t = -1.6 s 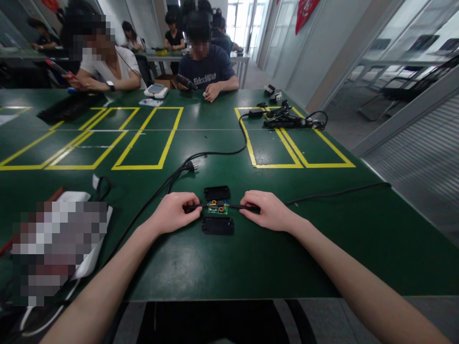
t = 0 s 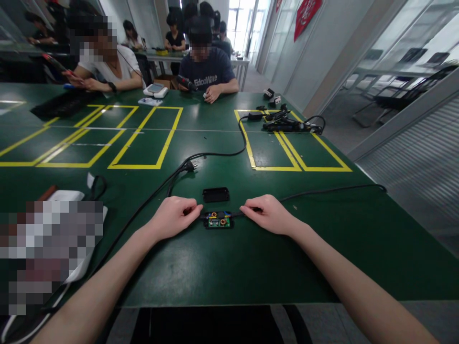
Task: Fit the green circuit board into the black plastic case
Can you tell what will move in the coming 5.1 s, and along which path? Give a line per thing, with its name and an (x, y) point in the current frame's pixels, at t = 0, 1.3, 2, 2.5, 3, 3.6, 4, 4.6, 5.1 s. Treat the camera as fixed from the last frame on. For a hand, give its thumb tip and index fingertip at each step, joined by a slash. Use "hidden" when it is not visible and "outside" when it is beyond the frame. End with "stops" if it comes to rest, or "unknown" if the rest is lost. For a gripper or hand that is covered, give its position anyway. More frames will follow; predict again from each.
black plastic case top half: (216, 194) (216, 194) (216, 194) (216, 194) (216, 194) (221, 202) (221, 203) (221, 208) (223, 215)
left hand: (201, 206)/(185, 220) (211, 231)/(210, 216) (203, 212)/(206, 213) (204, 216)/(206, 219) (202, 202)/(205, 195) (207, 207)/(209, 207) (206, 206)/(205, 206) (206, 202)/(208, 195) (214, 218)/(214, 207)
right hand: (240, 208)/(253, 220) (238, 216)/(253, 223) (239, 209)/(239, 214) (236, 216)/(234, 218) (238, 200)/(230, 193) (234, 203)/(231, 199) (233, 207)/(229, 199) (234, 210)/(229, 203) (235, 215)/(230, 210)

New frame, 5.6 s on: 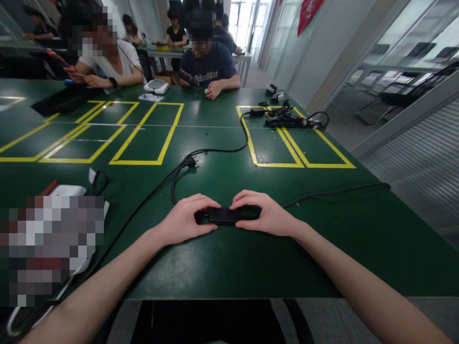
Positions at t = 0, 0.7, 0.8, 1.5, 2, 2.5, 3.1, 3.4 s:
black plastic case bottom half: (224, 223) (225, 220) (226, 221) (224, 222) (225, 222) (225, 212) (225, 215) (222, 216)
left hand: (214, 225)/(220, 211) (218, 223)/(222, 211) (220, 224)/(223, 210) (224, 224)/(226, 213) (226, 226)/(224, 215) (228, 221)/(221, 205) (225, 220)/(220, 204) (224, 217)/(218, 209)
right hand: (236, 224)/(229, 213) (233, 224)/(226, 211) (232, 225)/(226, 212) (230, 225)/(225, 216) (230, 225)/(228, 217) (241, 210)/(225, 205) (233, 216)/(226, 206) (231, 221)/(218, 207)

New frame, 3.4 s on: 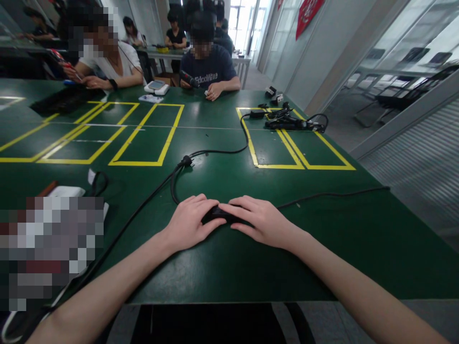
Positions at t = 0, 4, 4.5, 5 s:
green circuit board with attached black power cables: hidden (339, 167) (290, 172) (225, 223)
black plastic case bottom half: (223, 218) (325, 171) (278, 178) (223, 245)
black plastic case top half: (221, 212) (341, 168) (293, 173) (227, 219)
left hand: (225, 219)/(219, 211) (219, 217)/(222, 221) (220, 217)/(222, 221) (224, 229)/(226, 214)
right hand: (232, 223)/(219, 209) (333, 169)/(338, 166) (287, 175)/(287, 168) (226, 232)/(216, 219)

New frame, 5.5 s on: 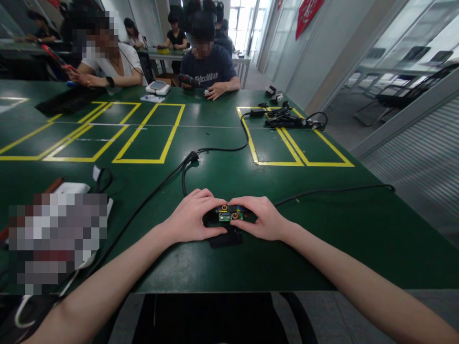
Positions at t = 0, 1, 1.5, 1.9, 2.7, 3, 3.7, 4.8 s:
green circuit board with attached black power cables: (230, 213) (223, 210) (225, 207) (224, 206) (227, 208) (226, 218) (227, 217) (228, 208)
black plastic case bottom half: (225, 239) (225, 228) (222, 221) (226, 223) (226, 223) (226, 223) (227, 222) (228, 212)
black plastic case top half: (231, 209) (225, 193) (223, 191) stops
left hand: (225, 231)/(227, 206) (212, 207)/(215, 207) (213, 203)/(214, 203) (214, 200)/(212, 202) (205, 207)/(208, 209) (204, 215)/(207, 218) (207, 214)/(210, 214) (210, 207)/(212, 210)
right hand: (231, 223)/(227, 208) (232, 217)/(220, 199) (231, 215)/(217, 193) (236, 208)/(230, 197) (242, 197)/(256, 210) (239, 205)/(255, 216) (240, 206)/(255, 216) (243, 203)/(244, 210)

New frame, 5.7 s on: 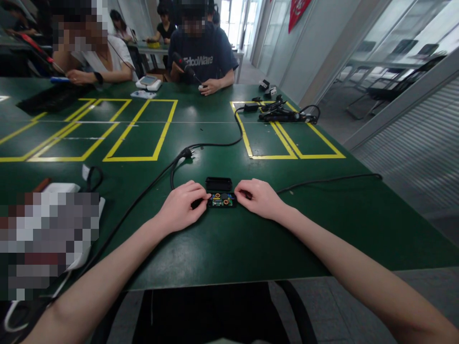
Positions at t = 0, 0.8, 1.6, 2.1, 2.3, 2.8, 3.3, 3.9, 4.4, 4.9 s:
black plastic case top half: (219, 183) (222, 187) (223, 189) (222, 189) (222, 189) (223, 196) (224, 198) (225, 202) (225, 206) (225, 207)
left hand: (206, 199)/(208, 204) (212, 207)/(216, 197) (213, 210)/(211, 189) (211, 209)/(215, 184) (211, 209)/(216, 184) (211, 208)/(216, 195) (212, 207)/(216, 197) (216, 208)/(211, 206) (222, 215)/(222, 205) (223, 216)/(222, 204)
right hand: (236, 193)/(238, 199) (233, 190)/(226, 185) (233, 193)/(231, 186) (233, 193)/(232, 186) (233, 194)/(232, 186) (234, 197)/(231, 197) (232, 212)/(226, 196) (226, 210)/(222, 202) (225, 217)/(225, 208) (225, 219)/(222, 205)

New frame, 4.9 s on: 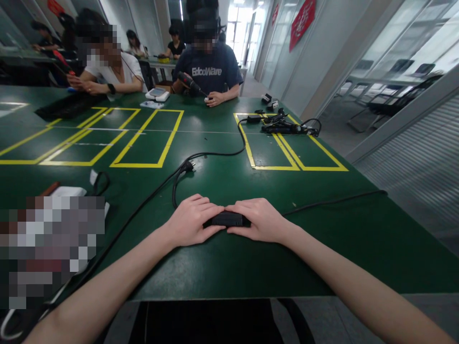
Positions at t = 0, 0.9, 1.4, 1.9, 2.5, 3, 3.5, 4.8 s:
black plastic case bottom half: (227, 222) (239, 203) (352, 90) (322, 152) (311, 164) stops
black plastic case top half: (227, 217) (239, 198) (350, 85) (323, 148) (312, 160) (319, 158) (323, 159) (323, 161)
left hand: (225, 226)/(225, 213) (226, 219)/(230, 194) (219, 217)/(218, 220) (220, 219)/(219, 223) (221, 221)/(219, 225) stops
right hand: (226, 229)/(225, 215) (241, 202)/(248, 201) (356, 78)/(371, 96) (315, 156)/(321, 154) (306, 164)/(310, 159) (326, 156)/(322, 154) (311, 161)/(331, 146) (312, 163)/(315, 159)

